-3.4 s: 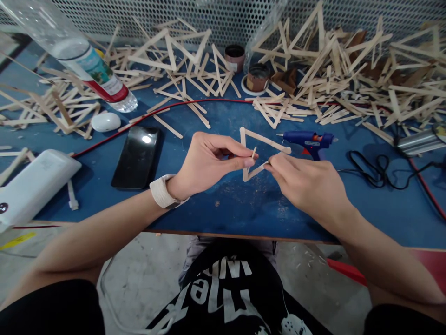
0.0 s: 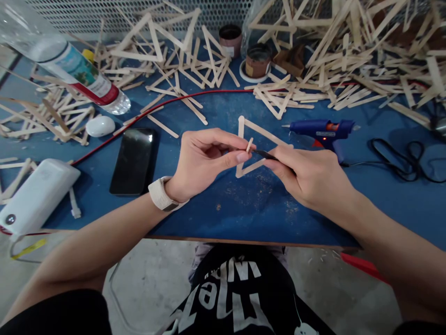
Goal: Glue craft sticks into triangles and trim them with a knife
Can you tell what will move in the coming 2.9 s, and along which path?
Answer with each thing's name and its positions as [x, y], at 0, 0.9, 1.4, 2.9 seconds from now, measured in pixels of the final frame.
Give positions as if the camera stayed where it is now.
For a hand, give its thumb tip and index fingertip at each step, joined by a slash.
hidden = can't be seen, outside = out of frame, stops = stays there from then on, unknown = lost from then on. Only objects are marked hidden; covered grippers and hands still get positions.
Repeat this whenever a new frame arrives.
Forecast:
black and yellow utility knife: [270, 157] [272, 158] [282, 156] [384, 72]
left hand: [252, 157]/[250, 147] [255, 159]/[253, 149] [258, 161]/[253, 155] [240, 143]/[237, 143]
right hand: [264, 162]/[272, 170] [265, 162]/[271, 170] [271, 160]/[276, 169] [355, 90]/[366, 110]

